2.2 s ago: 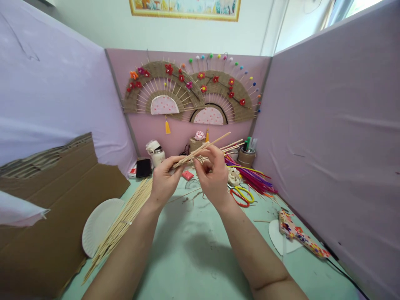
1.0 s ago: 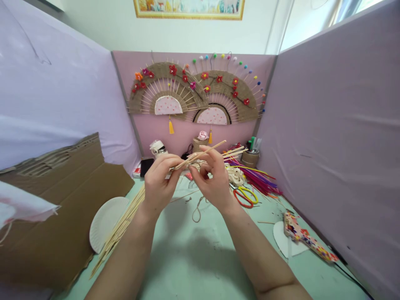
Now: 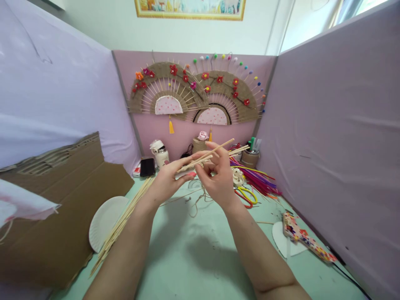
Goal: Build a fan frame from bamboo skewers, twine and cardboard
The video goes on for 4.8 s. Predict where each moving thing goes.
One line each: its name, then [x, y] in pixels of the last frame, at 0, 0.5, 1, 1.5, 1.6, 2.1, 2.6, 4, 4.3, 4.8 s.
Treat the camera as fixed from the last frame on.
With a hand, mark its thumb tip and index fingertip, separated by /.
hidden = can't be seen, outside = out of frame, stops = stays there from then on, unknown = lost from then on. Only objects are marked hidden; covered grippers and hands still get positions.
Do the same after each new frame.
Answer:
cardboard and skewer fan frame: [194, 163] [193, 165] [198, 181] [194, 169] [199, 165] [179, 156] [161, 151] [170, 148] [173, 151] [175, 153]
length of jute twine: [198, 200] [205, 201] [220, 218] [214, 215] [207, 211] [202, 190] [216, 193] [204, 213] stops
floral hot glue gun: [302, 237] [302, 237] [302, 237] [302, 237] [302, 237] [302, 237] [302, 237] [298, 231] [297, 223] [281, 203]
white paper plate piece: [283, 241] [283, 241] [283, 241] [283, 241] [283, 241] [283, 241] [283, 241] [283, 241] [283, 241] [266, 214]
left hand: [194, 175]/[195, 157] [191, 171]/[202, 164] [200, 198]/[211, 191] [197, 173]/[198, 166] [195, 165]/[194, 158] [171, 153]/[163, 147] [149, 150]/[139, 146] [157, 154]/[143, 147] [161, 154]/[151, 147] [165, 154]/[153, 146]
right hand: [196, 166]/[205, 144] [215, 188]/[225, 177] [215, 206]/[215, 201] [210, 190]/[210, 186] [208, 191]/[208, 184] [220, 200]/[216, 201] [247, 207]/[244, 208] [306, 239]/[304, 231] [302, 231]/[301, 216] [283, 209]/[282, 200]

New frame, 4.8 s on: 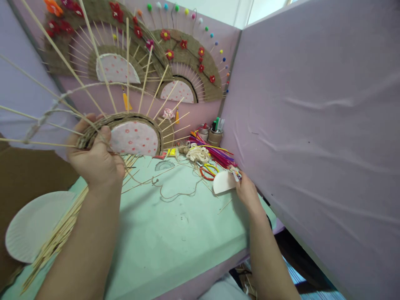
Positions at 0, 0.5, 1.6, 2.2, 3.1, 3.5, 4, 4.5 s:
cardboard and skewer fan frame: [128, 131] [132, 132] [145, 139] [140, 137] [141, 138] [141, 137] [148, 141] [150, 142]
floral hot glue gun: [236, 173] [245, 165] [152, 132] [151, 134] [151, 134] [149, 132] [201, 139] [229, 187]
left hand: [113, 132]/[90, 120] [117, 130]/[99, 121] [142, 138]/[135, 130] [144, 139]/[138, 131] [145, 140]/[140, 131] [147, 141]/[141, 132] [139, 138]/[134, 130] [141, 138]/[135, 130]
right hand: [236, 177]/[237, 171] [237, 168]/[236, 171] [153, 146]/[152, 138] [155, 146]/[154, 142] [154, 146]/[154, 143] [154, 143]/[155, 141] [197, 148]/[199, 144] [233, 190]/[231, 186]

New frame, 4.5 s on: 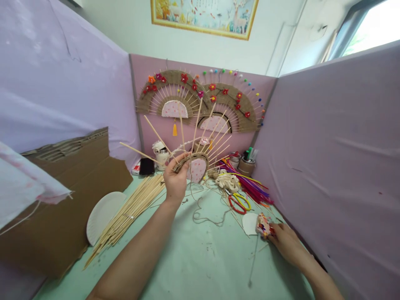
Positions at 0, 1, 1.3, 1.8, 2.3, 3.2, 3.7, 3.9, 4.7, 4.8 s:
cardboard and skewer fan frame: [196, 164] [200, 164] [202, 164] [203, 166] [202, 167] [203, 168] [201, 169] [201, 169] [205, 170] [205, 170]
length of jute twine: [200, 213] [209, 206] [221, 212] [218, 211] [217, 210] [218, 212] [221, 214] [223, 209] [242, 188] [242, 186]
floral hot glue gun: [264, 227] [289, 232] stops
left hand: [190, 160]/[187, 154] [201, 167]/[202, 161] [203, 170]/[203, 163] [205, 171]/[205, 166] [202, 169]/[196, 163] [206, 172]/[193, 152] [202, 169]/[200, 165] [199, 166]/[196, 162] [202, 169]/[202, 167] [202, 168]/[202, 167]
right hand: [270, 232]/[268, 226] [209, 160]/[210, 164] [214, 158]/[214, 164] [213, 158]/[215, 165] [210, 160]/[212, 168] [210, 161]/[212, 168] [209, 163]/[213, 170] [216, 174]/[217, 167] [269, 150]/[270, 126] [265, 143]/[268, 119]

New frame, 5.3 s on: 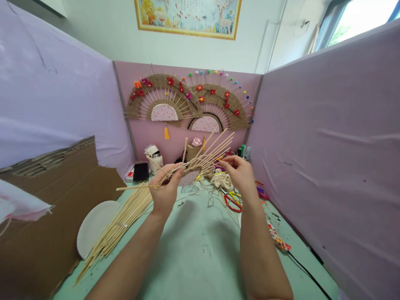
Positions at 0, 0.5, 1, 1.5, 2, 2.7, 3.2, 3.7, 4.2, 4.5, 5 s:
cardboard and skewer fan frame: [188, 172] [189, 172] [192, 172] [197, 173] [207, 187] [200, 211] [193, 208] [182, 202] stops
length of jute twine: [211, 193] [204, 197] [208, 202] [203, 201] [224, 217] [217, 214] [217, 214] [209, 230] [213, 221] stops
floral hot glue gun: [277, 238] [277, 238] [277, 238] [277, 238] [277, 238] [277, 238] [277, 238] [277, 238] [255, 222] [262, 224] [271, 209]
white paper plate piece: [249, 219] [249, 219] [249, 219] [249, 219] [249, 219] [249, 219] [249, 219] [249, 219] [249, 219] [249, 219] [239, 207]
left hand: [184, 168]/[182, 166] [186, 169]/[182, 165] [188, 171]/[186, 169] [197, 179]/[196, 170] [207, 194]/[209, 186] [182, 216]/[185, 213] [184, 216]/[194, 217] [177, 215]/[187, 212] [178, 212]/[187, 205] stops
right hand: [220, 161]/[222, 164] [214, 164]/[214, 168] [205, 166]/[206, 161] [214, 157]/[206, 171] [225, 183]/[219, 184] [220, 242]/[219, 230] [216, 247]/[215, 237] [211, 231]/[209, 233] [263, 222]/[264, 213] [272, 232]/[275, 224] [273, 218]/[273, 212]

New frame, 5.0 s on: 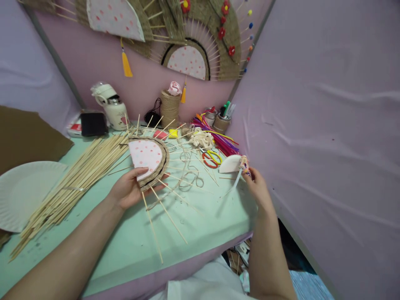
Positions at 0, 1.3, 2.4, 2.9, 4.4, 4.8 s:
floral hot glue gun: [244, 165] [236, 168] [203, 187] [204, 187] hidden [233, 171]
white paper plate piece: [230, 164] hidden [222, 169] [222, 169] hidden [229, 162]
right hand: [243, 171]/[242, 167] [226, 179]/[228, 186] [199, 196]/[211, 208] [199, 196]/[214, 209] unknown

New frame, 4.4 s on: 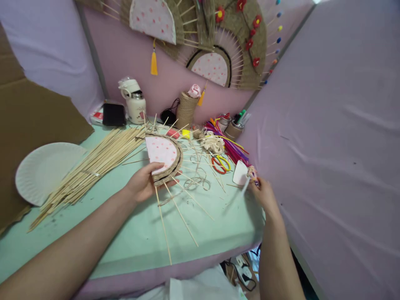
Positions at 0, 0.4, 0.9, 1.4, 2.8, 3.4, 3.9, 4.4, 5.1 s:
length of jute twine: [197, 180] [197, 180] [197, 180] [193, 174] stops

